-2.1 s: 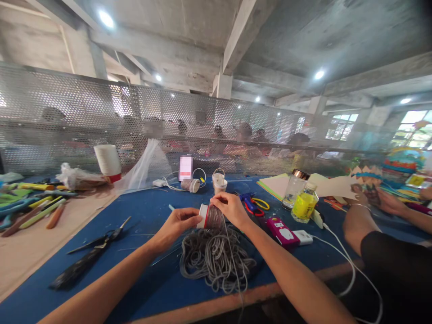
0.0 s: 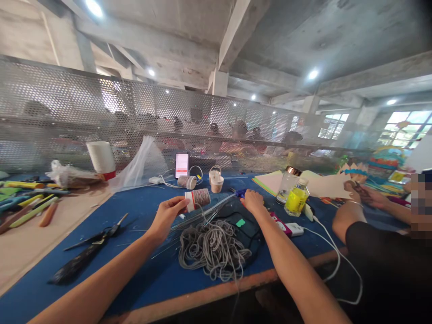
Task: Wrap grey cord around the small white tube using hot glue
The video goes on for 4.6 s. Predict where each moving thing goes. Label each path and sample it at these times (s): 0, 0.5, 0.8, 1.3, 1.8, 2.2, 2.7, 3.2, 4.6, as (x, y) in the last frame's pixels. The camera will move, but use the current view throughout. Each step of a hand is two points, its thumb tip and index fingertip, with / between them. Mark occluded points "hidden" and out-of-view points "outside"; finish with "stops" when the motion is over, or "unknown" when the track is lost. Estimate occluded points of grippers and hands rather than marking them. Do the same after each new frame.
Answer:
blue hot glue gun: (241, 193) (246, 185) (248, 174) (213, 193) (212, 196) stops
right hand: (243, 198)/(248, 193) (247, 190)/(251, 187) (246, 177)/(249, 175) (211, 201)/(211, 202) (209, 206)/(211, 202) (208, 207)/(212, 205) stops

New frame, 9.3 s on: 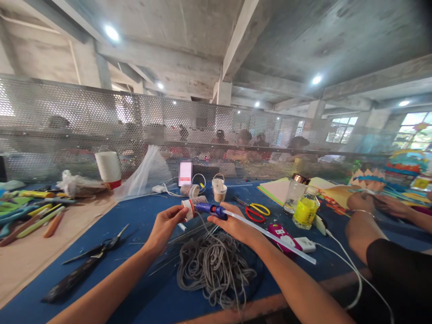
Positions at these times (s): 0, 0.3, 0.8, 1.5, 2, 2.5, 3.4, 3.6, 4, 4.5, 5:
small white tube wrapped in grey cord: (194, 206) (195, 206) (196, 208) (193, 206) (189, 205) (195, 207) (197, 206) (199, 208) (206, 219) (208, 224) (208, 225)
blue hot glue gun: (213, 210) (214, 209) (219, 204) (251, 184) (254, 193) (250, 201) (249, 205) stops
left hand: (188, 210)/(193, 207) (189, 210)/(194, 208) (190, 211)/(194, 210) (186, 209)/(188, 208) (183, 207)/(184, 206) (188, 210)/(191, 210) (190, 211)/(193, 208) (192, 212)/(196, 210) (200, 219)/(202, 224) (202, 223)/(203, 229) (202, 223)/(203, 229)
right hand: (210, 219)/(217, 220) (211, 218)/(217, 220) (214, 212)/(214, 213) (248, 190)/(252, 187) (254, 200)/(258, 196) (251, 210)/(254, 203) (201, 231)/(199, 227) (209, 217)/(207, 220) (213, 211)/(211, 212) stops

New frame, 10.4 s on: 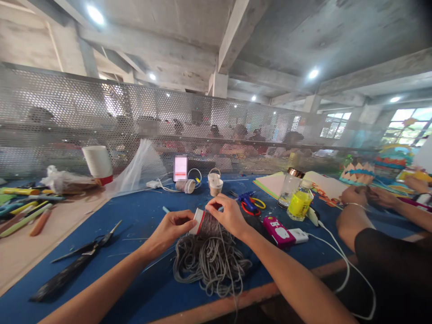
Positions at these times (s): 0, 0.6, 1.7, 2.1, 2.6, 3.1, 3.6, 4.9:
small white tube wrapped in grey cord: (203, 223) (204, 223) (204, 224) (204, 224) (204, 223) (203, 218) (200, 208) (198, 209)
left hand: (198, 222)/(199, 228) (198, 221)/(199, 228) (198, 222)/(199, 228) (198, 222)/(199, 228) (198, 221)/(199, 226) (195, 216)/(195, 223) (191, 211)/(194, 215) (189, 210)/(190, 213)
right hand: (209, 206)/(209, 209) (208, 206)/(209, 209) (208, 206)/(209, 209) (208, 206)/(208, 209) (209, 205)/(208, 207) (212, 203)/(208, 209) (209, 202)/(208, 197) (249, 202)/(252, 198)

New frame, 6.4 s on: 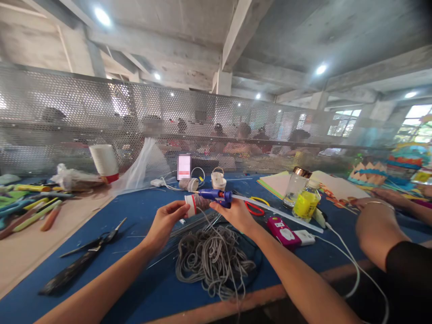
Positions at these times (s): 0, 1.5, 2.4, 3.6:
right hand: (212, 204)/(213, 200) (210, 210)/(216, 208) stops

